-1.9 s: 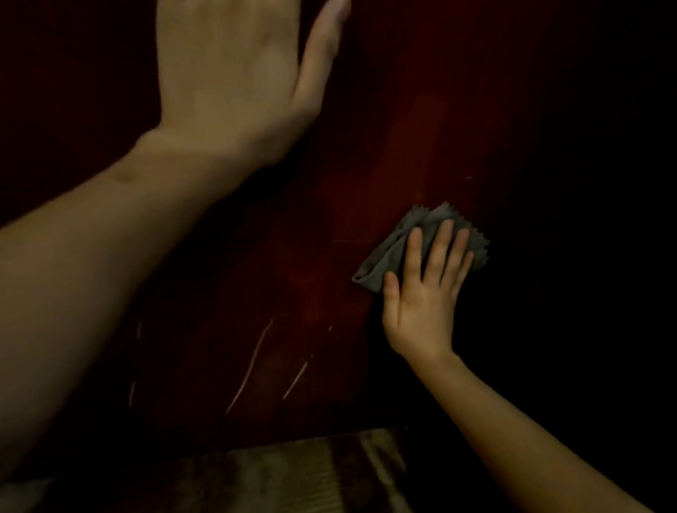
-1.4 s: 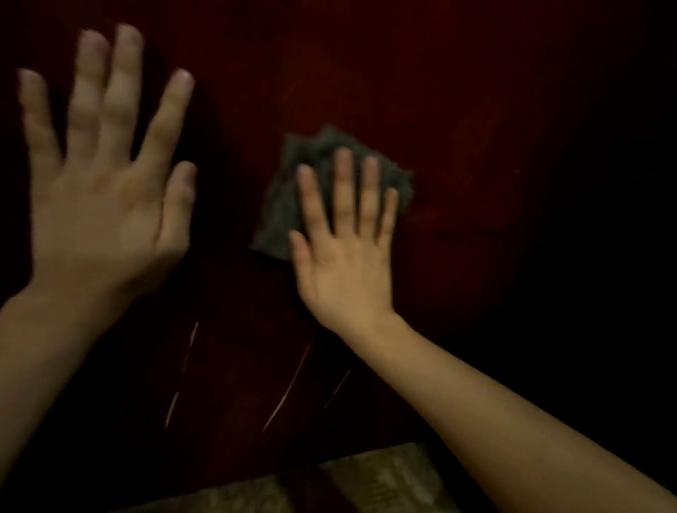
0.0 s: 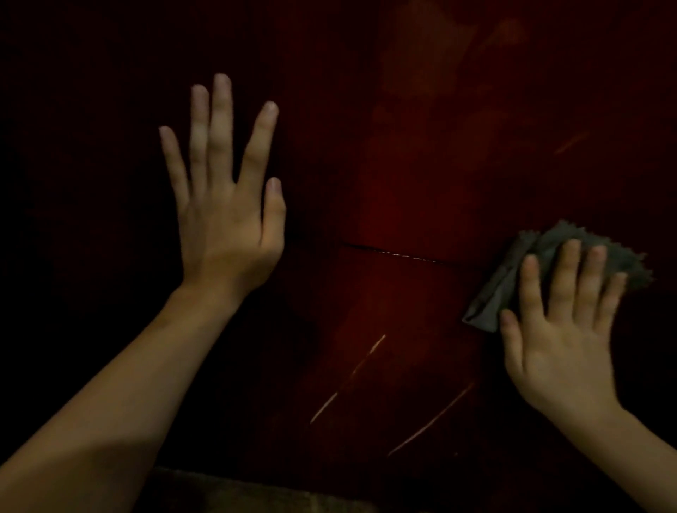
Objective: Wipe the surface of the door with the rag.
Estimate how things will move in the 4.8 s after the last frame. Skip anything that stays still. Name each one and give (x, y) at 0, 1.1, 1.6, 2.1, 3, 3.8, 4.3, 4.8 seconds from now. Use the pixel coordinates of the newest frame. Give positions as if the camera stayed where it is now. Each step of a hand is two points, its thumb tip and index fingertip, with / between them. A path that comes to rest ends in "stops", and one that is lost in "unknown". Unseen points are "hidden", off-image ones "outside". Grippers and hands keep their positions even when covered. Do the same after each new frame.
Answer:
gray cleaning rag: (552, 275) (130, 242) (426, 297) outside (303, 286) (534, 413) (420, 401) (461, 429)
left hand: (272, 173)/(255, 95) (73, 230)/(68, 178) (277, 254)/(232, 201) (443, 304)/(422, 247) (224, 281)/(213, 234) (383, 329)/(374, 289) (313, 333)/(301, 292) (323, 348)/(315, 309)
right hand: (504, 307)/(536, 248) (102, 309)/(72, 253) (397, 331)/(397, 280) (643, 412)/(670, 368) (281, 329)/(276, 281) (521, 436)/(505, 399) (418, 427)/(397, 398) (300, 436)/(273, 398)

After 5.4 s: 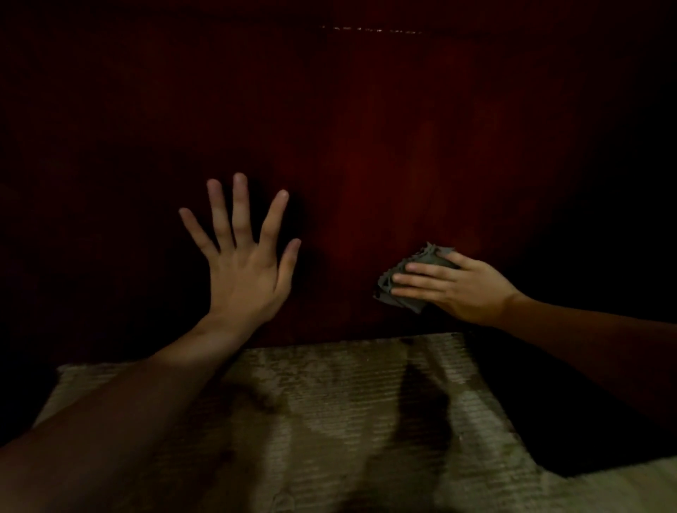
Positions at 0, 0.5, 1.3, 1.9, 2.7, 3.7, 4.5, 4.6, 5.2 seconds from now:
gray cleaning rag: (417, 278) (286, 302) (525, 200) (416, 313) (232, 318) outside (162, 318) (179, 323) (324, 78)
left hand: (294, 234)/(271, 182) (295, 183)/(275, 123) (445, 137)/(453, 55) (346, 224)/(356, 173) (111, 246)/(66, 201) outside outside outside (161, 103)/(92, 12)
right hand: (434, 291)/(395, 281) (302, 313)/(261, 302) (490, 218)/(541, 177) (419, 340)/(397, 300) (257, 332)/(209, 311) (37, 317)/outside unknown

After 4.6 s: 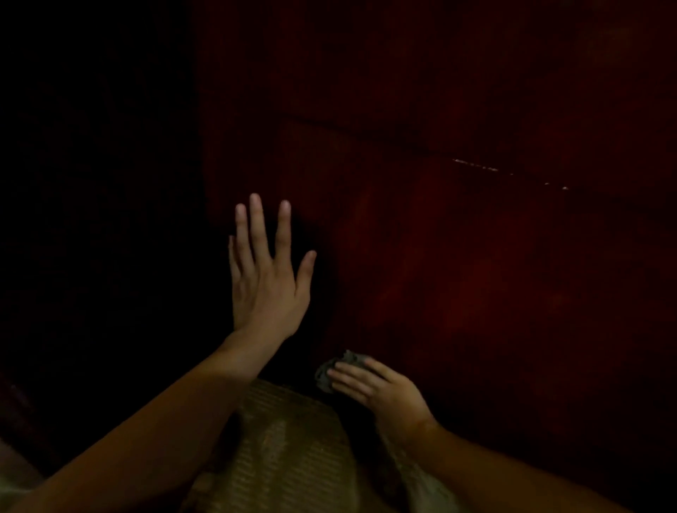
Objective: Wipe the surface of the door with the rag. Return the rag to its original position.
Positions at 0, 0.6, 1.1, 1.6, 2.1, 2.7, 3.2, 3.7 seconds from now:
gray cleaning rag: (344, 372) (639, 244) (606, 338) (618, 322) (627, 342) (508, 377) (258, 487) outside
left hand: (308, 252)/(275, 204) (484, 224)/(483, 165) (561, 381)/(546, 357) (594, 360)/(564, 352) (615, 356)/(596, 334) (493, 363)/(498, 344) (195, 507)/(210, 475) outside
right hand: (367, 410)/(330, 381) (585, 284)/(617, 218) (595, 373)/(604, 316) (629, 369)/(627, 307) (642, 378)/(629, 312) (570, 375)/(500, 394) (287, 499)/(267, 492) outside

